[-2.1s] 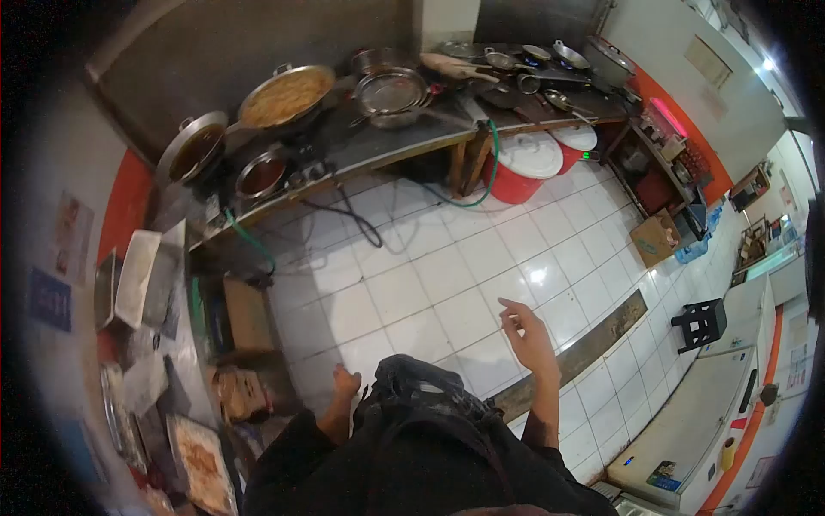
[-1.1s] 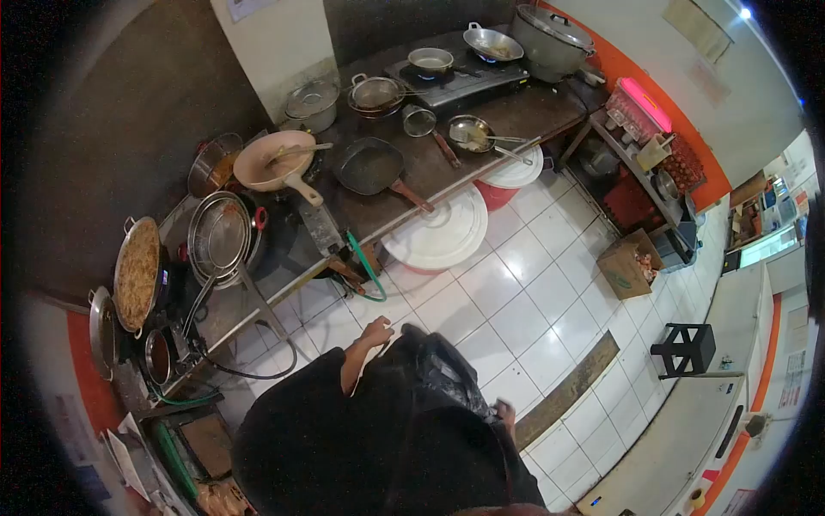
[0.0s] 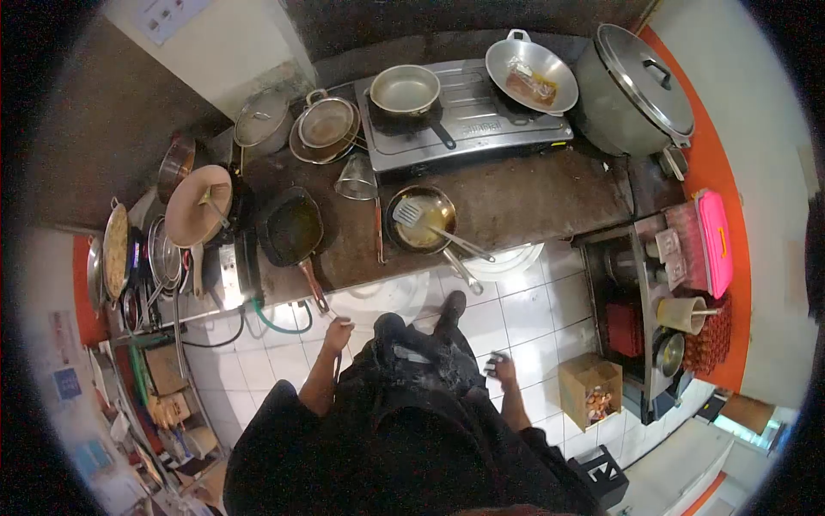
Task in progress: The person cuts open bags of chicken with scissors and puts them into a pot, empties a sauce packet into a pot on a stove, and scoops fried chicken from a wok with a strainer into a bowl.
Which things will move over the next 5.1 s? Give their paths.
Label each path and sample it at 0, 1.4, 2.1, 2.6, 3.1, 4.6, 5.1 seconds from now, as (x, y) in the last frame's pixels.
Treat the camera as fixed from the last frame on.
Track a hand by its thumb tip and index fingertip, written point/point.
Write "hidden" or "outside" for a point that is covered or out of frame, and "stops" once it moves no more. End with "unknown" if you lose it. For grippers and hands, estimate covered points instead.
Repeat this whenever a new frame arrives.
fine mesh skimmer with flat metal handle: (162, 250) (162, 250) (162, 250) (162, 250) (162, 250) (117, 215) (122, 235)
left hand: (353, 326)/(349, 323) (386, 446)/(386, 442) (297, 451)/(300, 449) (269, 450)/(273, 447) (213, 447)/(218, 445) (170, 397)/(173, 395) (173, 399)/(178, 397)
right hand: (492, 359)/(491, 350) (429, 340)/(427, 332) (234, 393)/(240, 386) (142, 331)/(157, 326) (144, 309)/(144, 315) (100, 279)/(96, 263) (96, 282)/(96, 282)

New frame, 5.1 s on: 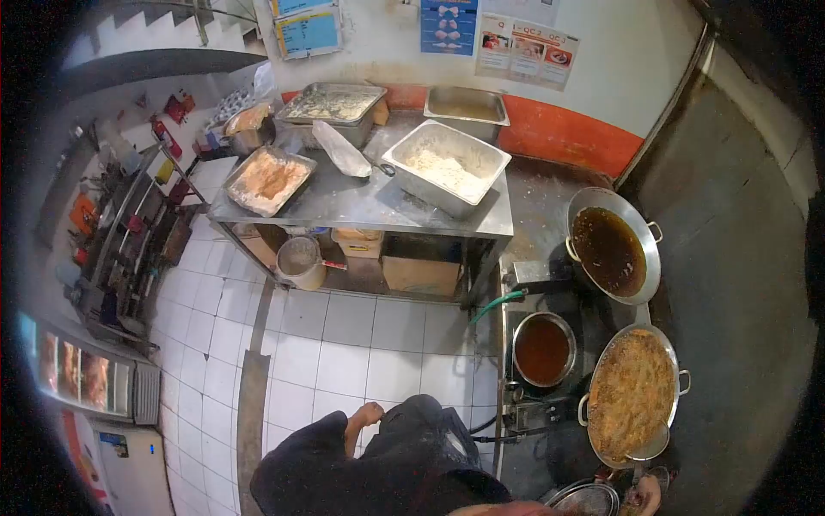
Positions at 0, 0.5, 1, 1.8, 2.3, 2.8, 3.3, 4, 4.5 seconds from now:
fine mesh skimmer with flat metal handle: (647, 441) (640, 445) (621, 448) hidden hidden (629, 415) (634, 424) (643, 430) (659, 432)
right hand: (639, 481)/(638, 484) (641, 471)/(638, 476) (638, 485)/(634, 492) (606, 445)/(604, 453) (605, 450)/(604, 455) (605, 468)/(606, 472) (606, 482)/(607, 482) (610, 476)/(612, 473) (623, 490)/(629, 485)

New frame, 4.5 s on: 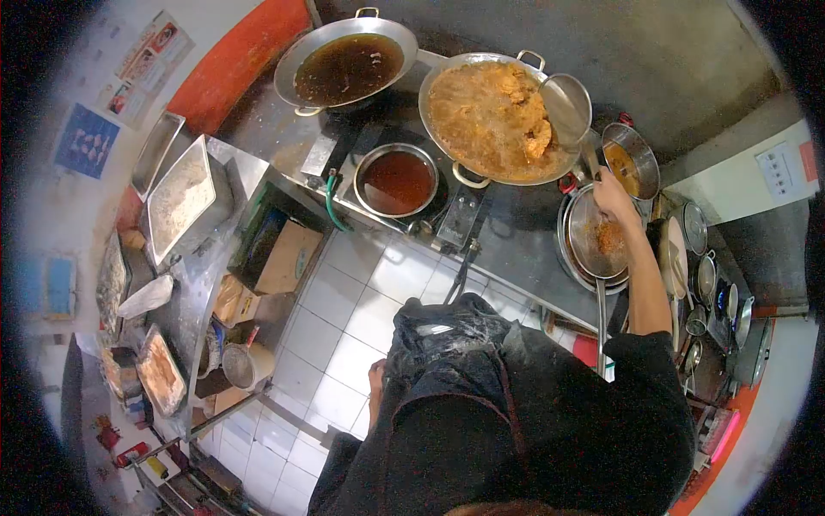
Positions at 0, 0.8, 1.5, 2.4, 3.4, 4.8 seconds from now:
fine mesh skimmer with flat metal handle: (565, 110) (551, 122) hidden (559, 120) (471, 67) (622, 168)
right hand: (595, 183)/(595, 172) (578, 174)/(574, 175) (545, 170)/(551, 173) (588, 182)/(583, 176) (542, 151)/(538, 131) (610, 256)/(609, 252)

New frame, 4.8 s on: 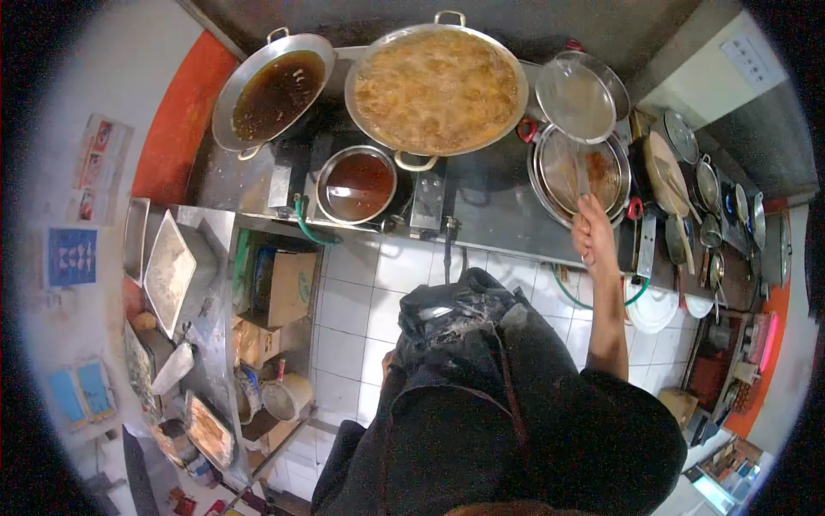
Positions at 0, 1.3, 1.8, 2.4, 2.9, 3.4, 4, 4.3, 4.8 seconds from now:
fine mesh skimmer with flat metal handle: (576, 98) (572, 166) (572, 166) (572, 166) (572, 166) (572, 166) (572, 166) (572, 166) hidden
deep steel pan of white flour: (174, 271) (174, 271) (174, 271) (174, 271) (174, 271) (174, 271) (170, 280) (174, 271) (132, 181)
left hand: (394, 348)/(398, 348) (422, 236)/(417, 235) (424, 275)/(414, 277) (398, 399)/(394, 403) (390, 440)/(392, 443) (368, 432)/(371, 435) (270, 454)/(268, 457) (230, 446)/(230, 448) (222, 444)/(225, 451)
right hand: (582, 200)/(581, 195) (610, 283)/(615, 276) (604, 259)/(612, 245) (462, 229)/(453, 206) (288, 412)/(281, 402) (238, 426)/(234, 421) (171, 307)/(189, 295) (185, 291)/(190, 283) (149, 190)/(153, 187)

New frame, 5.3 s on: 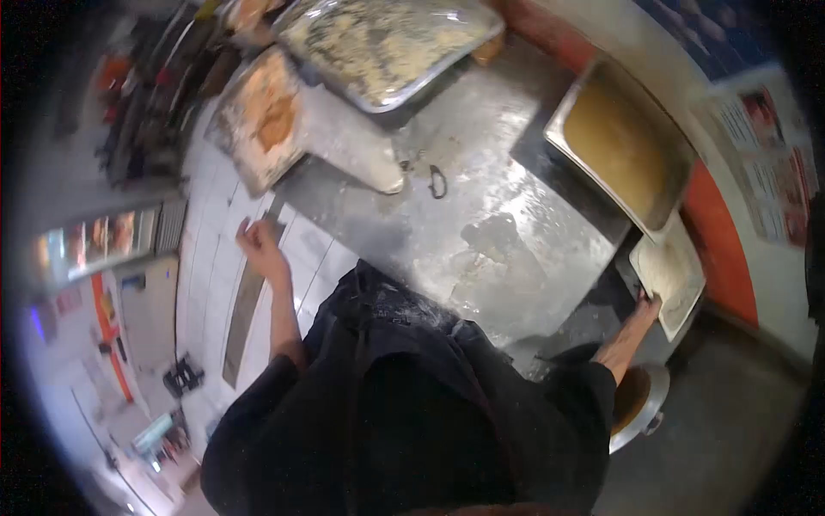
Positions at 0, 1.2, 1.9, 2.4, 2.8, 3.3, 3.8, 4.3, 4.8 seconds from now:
white plastic bag of flour: (357, 148) (548, 71) (523, 49) stops
large steel tray with batter crumbs: (384, 41) (384, 41) (369, 76) (513, 292) (513, 273) stops
steel tray of orange seasoned flour: (263, 120) (263, 120) (263, 120) (263, 120) (263, 120) (263, 120) (255, 160) (512, 223) (676, 293)
black-handled scissors: (429, 177) (429, 177) (429, 177) (429, 177) (445, 157) (493, 130) stops
left hand: (263, 224)/(248, 219) (287, 183)/(280, 168) (238, 180)/(228, 180) (275, 170)/(264, 153) (401, 189)/(413, 181) (241, 180)/(220, 177) (223, 223)/(224, 222) (288, 140)/(307, 138) (359, 171)/(359, 159)
right hand: (655, 290)/(653, 286) (517, 60)/(561, 57) (388, 165)/(432, 158) (450, 362)/(465, 370) (417, 347)/(439, 346) (402, 306)/(422, 296) (311, 214)/(337, 193) (505, 343)/(499, 328) (653, 311)/(639, 309)

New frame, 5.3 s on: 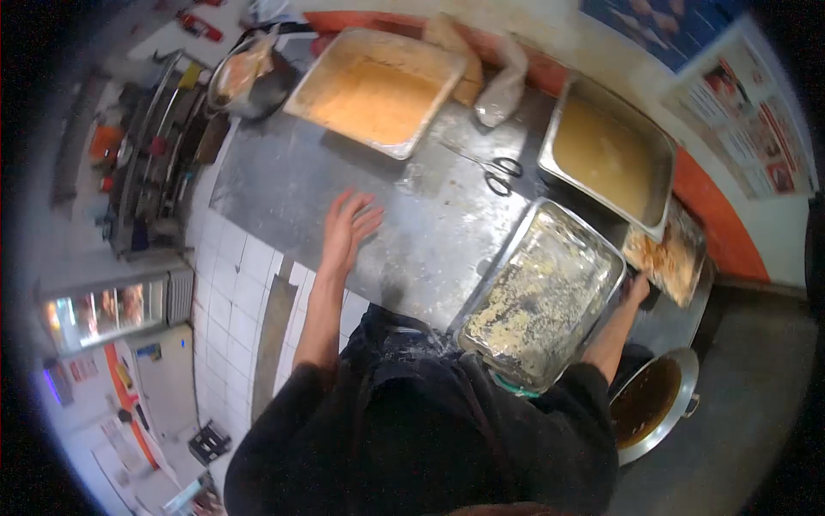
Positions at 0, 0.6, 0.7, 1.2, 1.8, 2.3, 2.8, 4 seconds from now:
black-handled scissors: (491, 169) (491, 169) (491, 169) (491, 169) (478, 166) (393, 208) (253, 191) (191, 57)
deep steel pan of orange batter: (375, 90) (346, 76) (348, 69) stops
clear plastic bag of marinated chicken: (246, 67) (246, 67) (246, 67) (246, 67) (246, 67) (246, 67) (244, 68) (190, 70)
left hand: (359, 197)/(353, 191) (357, 110)/(355, 103) (356, 100)/(356, 94) (305, 199)/(317, 192) (240, 323)/(239, 322) (208, 157)/(189, 137) (229, 77)/(232, 74) (155, 61)/(157, 54)
right hand: (646, 267)/(635, 268) (612, 333)/(625, 338) (606, 331)/(620, 333) (434, 208)/(469, 188) (476, 169)/(488, 160) (384, 221)/(406, 208) (238, 209)/(259, 193) (186, 80)/(195, 46)

